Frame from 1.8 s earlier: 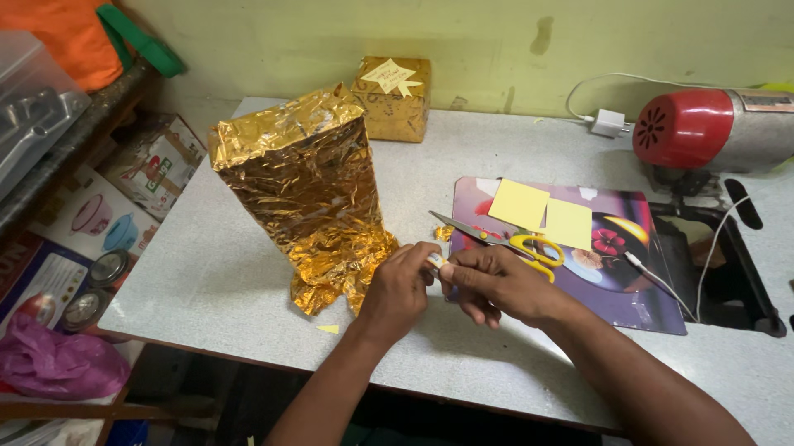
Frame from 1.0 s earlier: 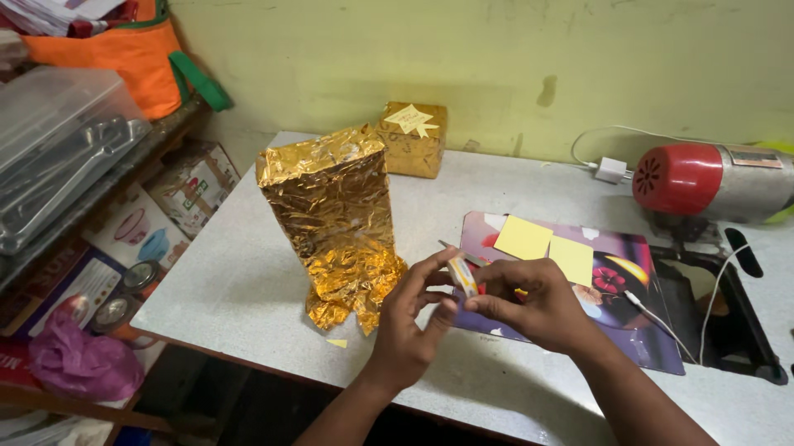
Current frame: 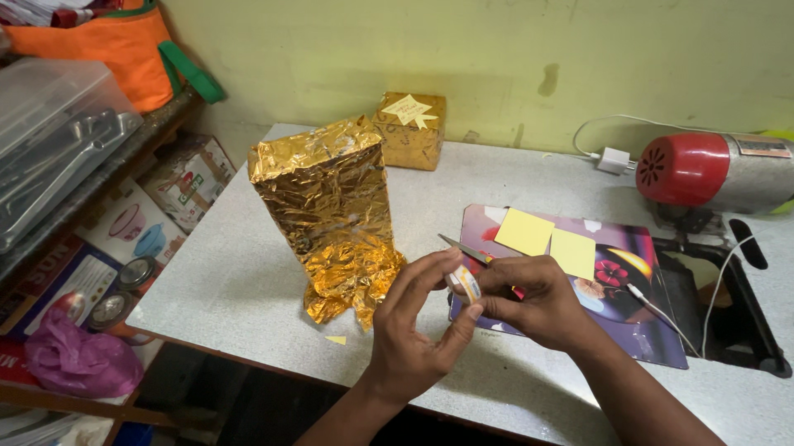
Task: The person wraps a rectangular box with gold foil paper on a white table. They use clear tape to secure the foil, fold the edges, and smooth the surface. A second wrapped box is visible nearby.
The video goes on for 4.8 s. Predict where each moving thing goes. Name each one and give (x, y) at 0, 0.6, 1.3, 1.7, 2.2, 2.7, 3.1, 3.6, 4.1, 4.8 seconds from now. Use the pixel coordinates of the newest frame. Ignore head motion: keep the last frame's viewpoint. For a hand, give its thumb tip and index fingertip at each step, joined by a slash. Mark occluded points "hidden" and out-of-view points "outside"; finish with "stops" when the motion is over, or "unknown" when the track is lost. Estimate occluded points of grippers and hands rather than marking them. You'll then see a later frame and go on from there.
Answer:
left hand: (475, 308)/(456, 257) (473, 305)/(453, 253) (474, 309)/(455, 258) (474, 310)/(459, 263) (463, 300)/(480, 270) (466, 303)/(484, 274) (469, 305)/(484, 273) (445, 289)/(446, 234) (452, 265)/(465, 253) (453, 272)/(472, 255)
right hand: (474, 306)/(471, 292) (472, 307)/(474, 294) (472, 310)/(464, 291) (490, 308)/(468, 286) (487, 292)/(477, 300) (491, 295)/(477, 302) (485, 286)/(479, 300) (486, 296)/(473, 284) (479, 271)/(469, 298) (483, 281)/(466, 294)

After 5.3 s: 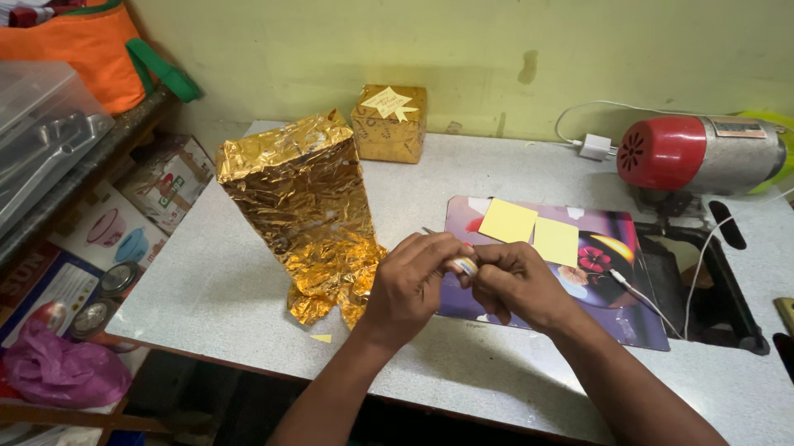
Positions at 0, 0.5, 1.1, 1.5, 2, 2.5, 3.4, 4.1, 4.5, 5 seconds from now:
small roll of clear tape: (463, 265) (458, 263) (448, 258) (442, 254) (437, 238) (437, 239) (442, 269) (438, 273) (439, 272) (445, 281)
left hand: (439, 259)/(462, 244) (434, 254)/(458, 242) (438, 251)/(452, 245) (424, 249)/(435, 235) (432, 256)/(436, 240) (429, 262)/(441, 248) (435, 262)/(445, 258) (429, 261)/(436, 255) (425, 265)/(438, 258) (424, 273)/(446, 262)
right hand: (477, 272)/(467, 286) (479, 255)/(460, 281) (458, 272)/(442, 280) (457, 278)/(457, 246) (461, 250)/(459, 240) (461, 252)/(469, 247) (448, 279)/(447, 307) (452, 307)/(432, 295) (453, 278)/(437, 295) (463, 288)/(454, 308)

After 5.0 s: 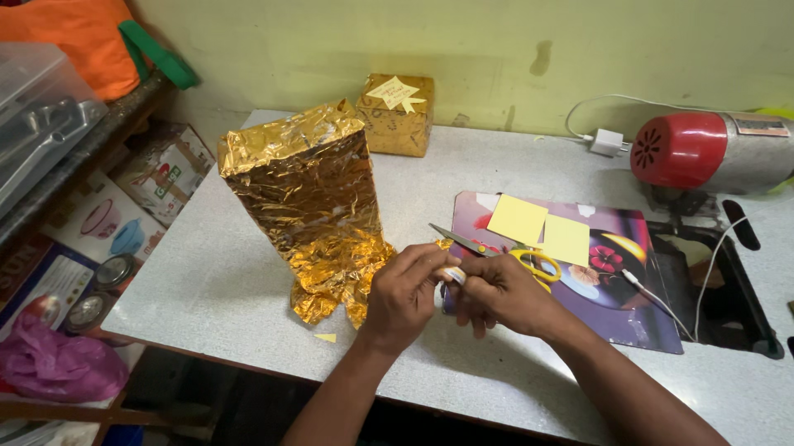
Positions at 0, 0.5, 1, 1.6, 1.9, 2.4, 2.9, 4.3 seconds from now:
small roll of clear tape: (452, 274) (448, 269) (443, 267) (439, 263) (443, 249) (439, 247) (440, 245) (430, 267)
left hand: (430, 266)/(453, 255) (425, 262)/(446, 250) (432, 258)/(444, 250) (426, 256)/(436, 245) (429, 258)/(436, 242) (428, 262)/(443, 248) (434, 264)/(446, 250) (429, 250)/(444, 249)
right hand: (469, 281)/(460, 301) (476, 275)/(455, 290) (460, 271)/(443, 294) (467, 292)/(446, 259) (460, 259)/(455, 246) (464, 260)/(464, 252) (466, 252)/(464, 244) (441, 225)/(438, 222)

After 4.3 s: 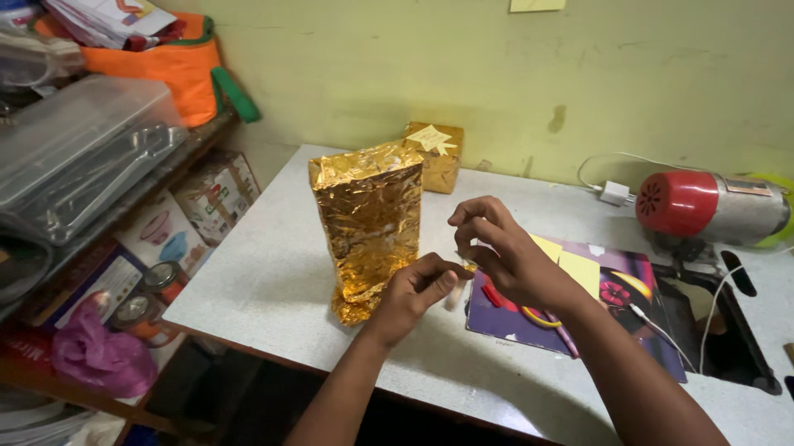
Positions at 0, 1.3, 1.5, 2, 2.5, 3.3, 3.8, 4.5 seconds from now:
small roll of clear tape: (454, 292) (401, 294) (404, 291) (399, 220) (398, 222) (375, 215) (368, 225) (373, 229)
left hand: (455, 276)/(467, 278) (405, 262)/(399, 264) (400, 265)/(397, 261) (350, 158)/(335, 158) (353, 164)/(340, 168) (356, 201)/(353, 176) (327, 190)/(352, 177) (345, 201)/(351, 181)
right hand: (469, 254)/(467, 250) (411, 266)/(412, 264) (411, 252)/(410, 254) (403, 204)/(402, 195) (395, 198)/(396, 188) (369, 185)/(369, 168) (385, 188)/(377, 183) (369, 201)/(369, 194)

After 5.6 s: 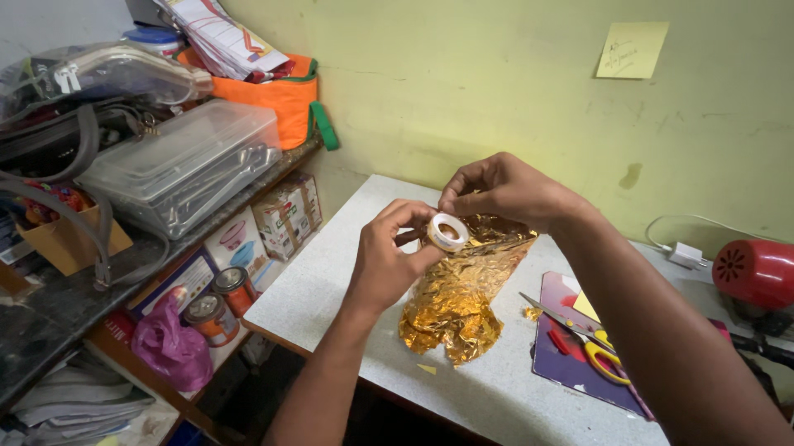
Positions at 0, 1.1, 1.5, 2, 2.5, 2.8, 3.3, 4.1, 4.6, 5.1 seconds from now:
small roll of clear tape: (448, 232) (430, 214) (428, 221) (392, 218) (384, 195) (403, 213) stops
left hand: (447, 243)/(441, 217) (434, 227)/(429, 212) (424, 226)/(424, 219) (411, 207)/(395, 213) (401, 184)/(402, 193) (441, 213)/(418, 205) (435, 217)/(419, 212) (425, 207)/(418, 209) (425, 205)/(417, 208) (429, 213)/(418, 215)
right hand: (449, 207)/(444, 208) (438, 195)/(435, 200) (436, 193)/(435, 198) (432, 162)/(429, 187) (436, 152)/(431, 180) (434, 173)/(429, 179) (439, 173)/(438, 171) (440, 214)/(437, 197) (439, 223)/(434, 199) (436, 200)/(432, 198)

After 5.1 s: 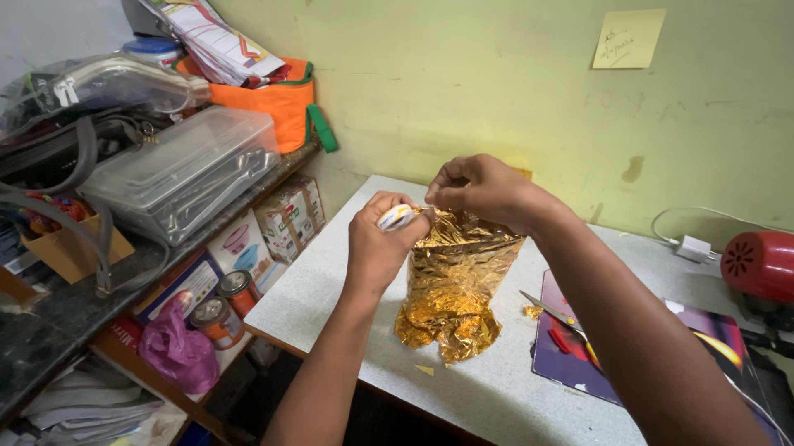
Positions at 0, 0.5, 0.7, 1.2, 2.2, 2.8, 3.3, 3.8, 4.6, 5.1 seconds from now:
small roll of clear tape: (397, 218) (404, 225) (399, 222) (392, 200) (430, 231) (469, 266) (481, 297) (517, 260) (509, 289) (515, 282)
tall box wrapped in gold foil: (458, 273) (460, 275) (459, 274) (454, 263) (461, 270) (455, 252) stops
left hand: (429, 214)/(418, 217) (435, 220)/(433, 213) (435, 218)/(429, 222) (423, 198)/(405, 219) (405, 199)/(448, 231) (455, 227)/(479, 272) (481, 258)/(505, 293) (482, 261)/(515, 267) (499, 282)/(509, 272) (503, 282)/(516, 263)
right hand: (435, 201)/(432, 199) (439, 203)/(429, 200) (447, 192)/(437, 180) (497, 204)/(489, 185) (456, 255)/(467, 189) (460, 307)/(474, 239) (497, 300)/(498, 274) (527, 283)/(531, 271) (522, 305)/(510, 312) (529, 300)/(502, 283)

